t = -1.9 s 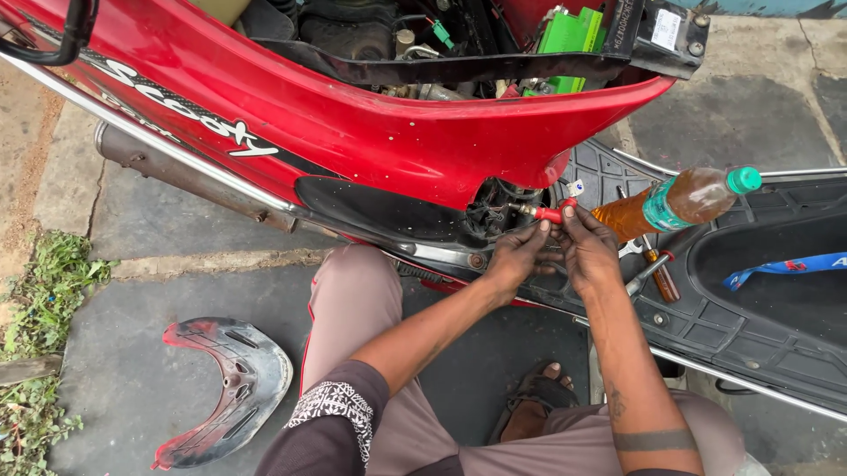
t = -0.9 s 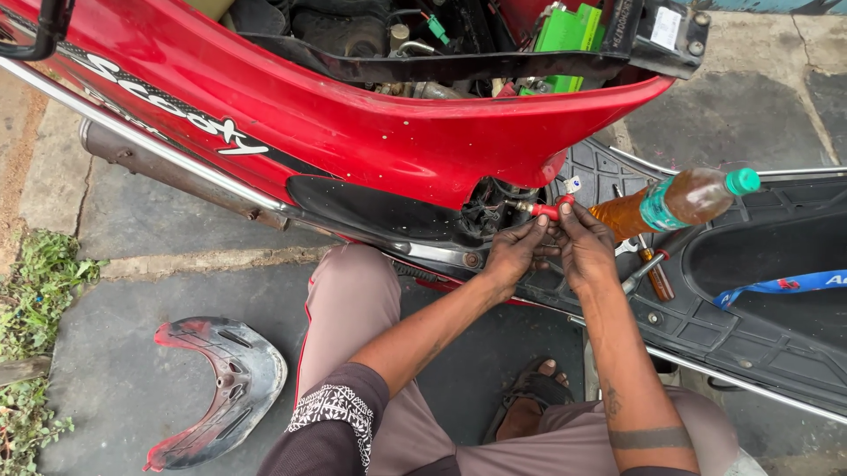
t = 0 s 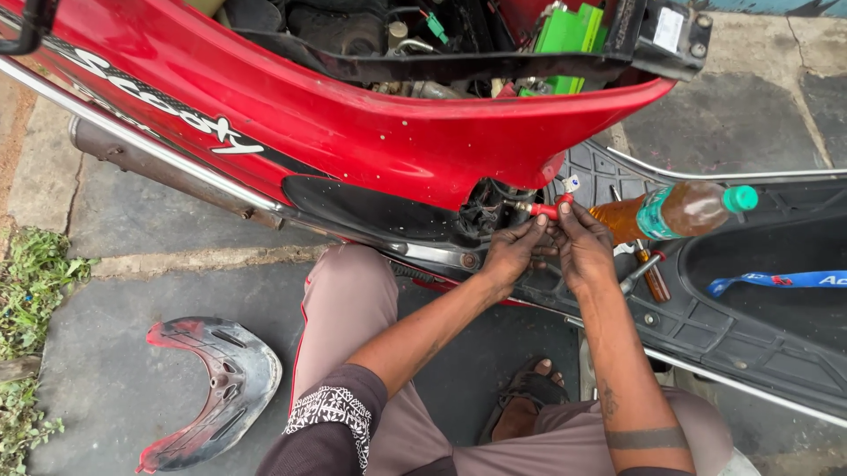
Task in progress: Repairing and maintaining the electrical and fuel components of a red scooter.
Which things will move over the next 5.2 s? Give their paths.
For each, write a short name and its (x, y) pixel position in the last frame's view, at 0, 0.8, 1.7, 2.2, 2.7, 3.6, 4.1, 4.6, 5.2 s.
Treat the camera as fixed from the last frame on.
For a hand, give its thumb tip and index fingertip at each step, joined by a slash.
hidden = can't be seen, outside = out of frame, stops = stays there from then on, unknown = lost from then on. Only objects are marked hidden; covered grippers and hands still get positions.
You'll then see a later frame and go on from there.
plastic bottle of amber liquid with teal cap: (667, 213) (667, 213) (688, 244) (604, 336) (549, 336) (558, 330) (563, 344) stops
red spark plug cap with spark plug: (544, 210) (530, 213) (521, 215) (521, 226) (514, 229) (502, 233) (513, 233) (527, 213) (530, 202)
left hand: (543, 219)/(556, 227) (537, 219)/(541, 224) (530, 218)/(531, 221) (527, 226)/(531, 234) (523, 230)/(526, 237) (510, 236)/(513, 239) (520, 239)/(526, 243) (526, 215)/(535, 223) (533, 205)/(543, 214)
right hand: (565, 207)/(556, 202) (582, 243)/(582, 251) (667, 238)/(658, 246) (558, 325)/(611, 295) (534, 330)/(577, 323) (538, 321)/(538, 321) (543, 230)/(533, 240) (541, 210)/(533, 209) (548, 201)/(538, 201)

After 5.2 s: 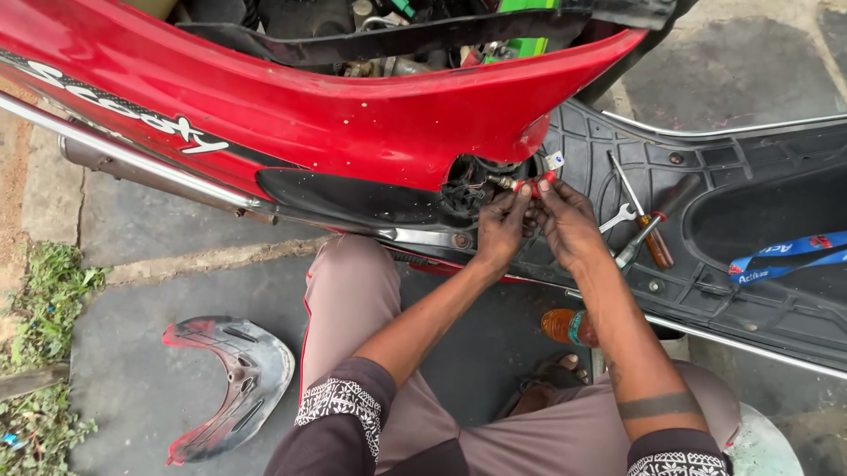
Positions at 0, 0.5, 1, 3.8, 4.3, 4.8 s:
left hand: (527, 190)/(540, 198) (531, 189)/(542, 204) (532, 188)/(543, 204) (517, 178)/(527, 185) stops
right hand: (544, 184)/(534, 184) (546, 181)/(535, 182) (547, 182)/(537, 183) outside unknown

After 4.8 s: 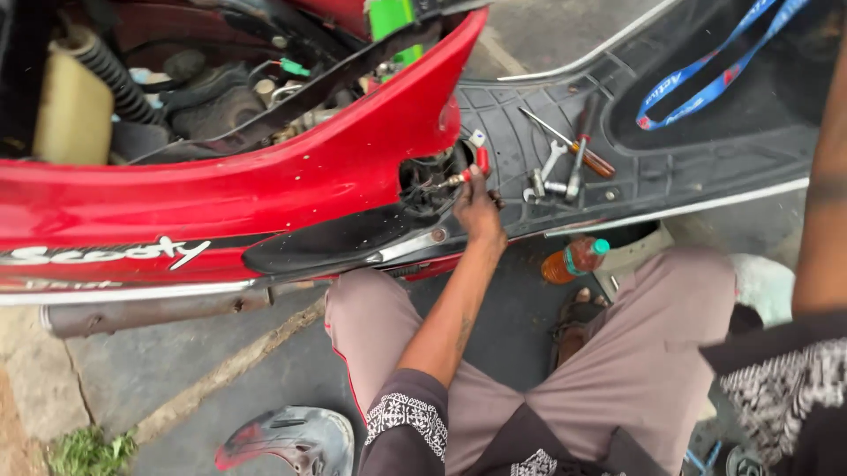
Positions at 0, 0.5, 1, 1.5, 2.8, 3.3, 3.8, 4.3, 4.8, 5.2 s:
left hand: (471, 173)/(486, 176) (479, 166)/(485, 170) (480, 163)/(491, 161) (481, 163)/(494, 166) (559, 296)/(546, 274) (446, 213)/(441, 188) (434, 211)/(427, 195) (432, 203)/(423, 194) (445, 211)/(434, 208) (465, 238)/(441, 229)
right hand: outside (493, 162)/(484, 168) (489, 157)/(478, 162) (490, 156)/(480, 162) (514, 121)/(516, 118) (480, 161)/(476, 156) (440, 182)/(440, 173) (442, 168)/(435, 169) stops

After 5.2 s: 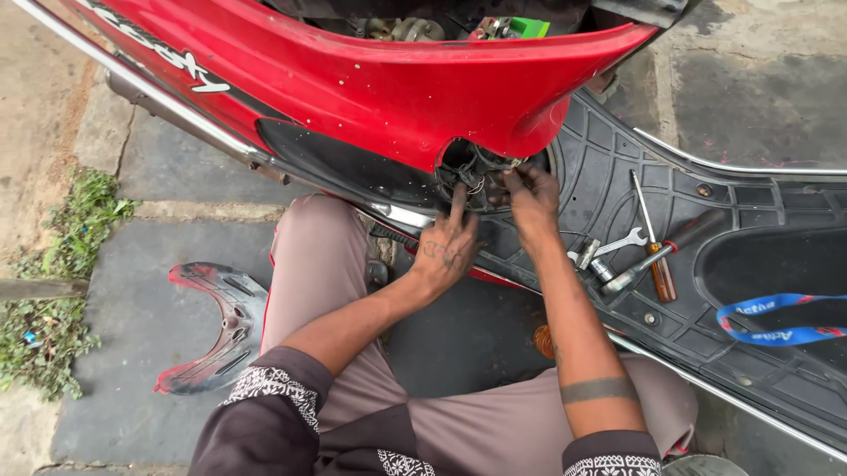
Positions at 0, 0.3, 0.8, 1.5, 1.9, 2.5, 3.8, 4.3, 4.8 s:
left hand: (480, 246)/(462, 221) (502, 237)/(484, 215) (506, 266)/(506, 227) (504, 229)/(468, 171) (498, 226)/(477, 157) (490, 195)/(479, 182) (498, 216)/(491, 212) (501, 238)/(484, 198) (448, 185)/(453, 191)
right hand: (506, 169)/(501, 168) (501, 170)/(496, 171) (491, 173)/(488, 169) (505, 166)/(500, 162) (490, 176)/(486, 162) (502, 179)/(500, 169) (490, 186)/(494, 176) (490, 179)/(491, 172) (484, 177)/(484, 169)

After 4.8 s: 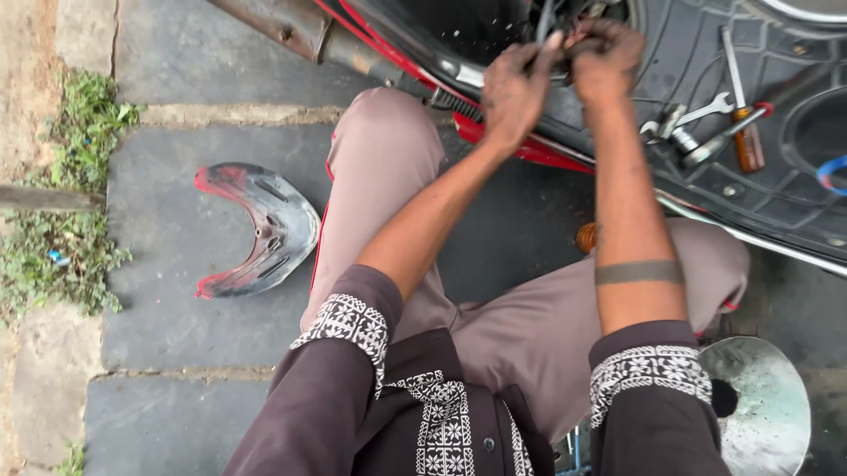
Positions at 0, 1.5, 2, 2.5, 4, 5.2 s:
black electrical wires: (564, 40) hidden hidden hidden (565, 16) (555, 17)
right hand: (577, 44)/(577, 34) (523, 181)/(527, 172) (522, 116)/(527, 108) (531, 103)/(540, 86) (583, 8)/outside outside

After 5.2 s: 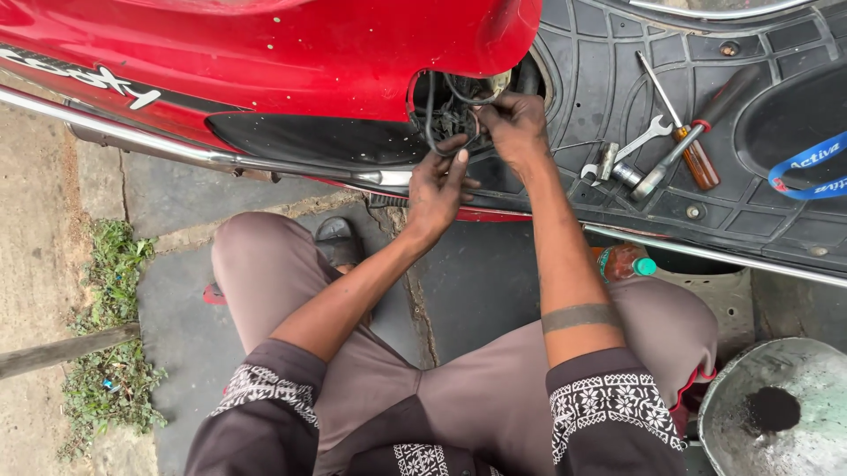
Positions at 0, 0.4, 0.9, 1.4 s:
left hand: (466, 154)/(463, 137) (459, 118)/(467, 105) (461, 161)/(457, 133) (455, 131)/(464, 157)
right hand: (476, 105)/(473, 105) (489, 111)/(481, 123) (488, 129)/(486, 123) (479, 149)/(471, 138)

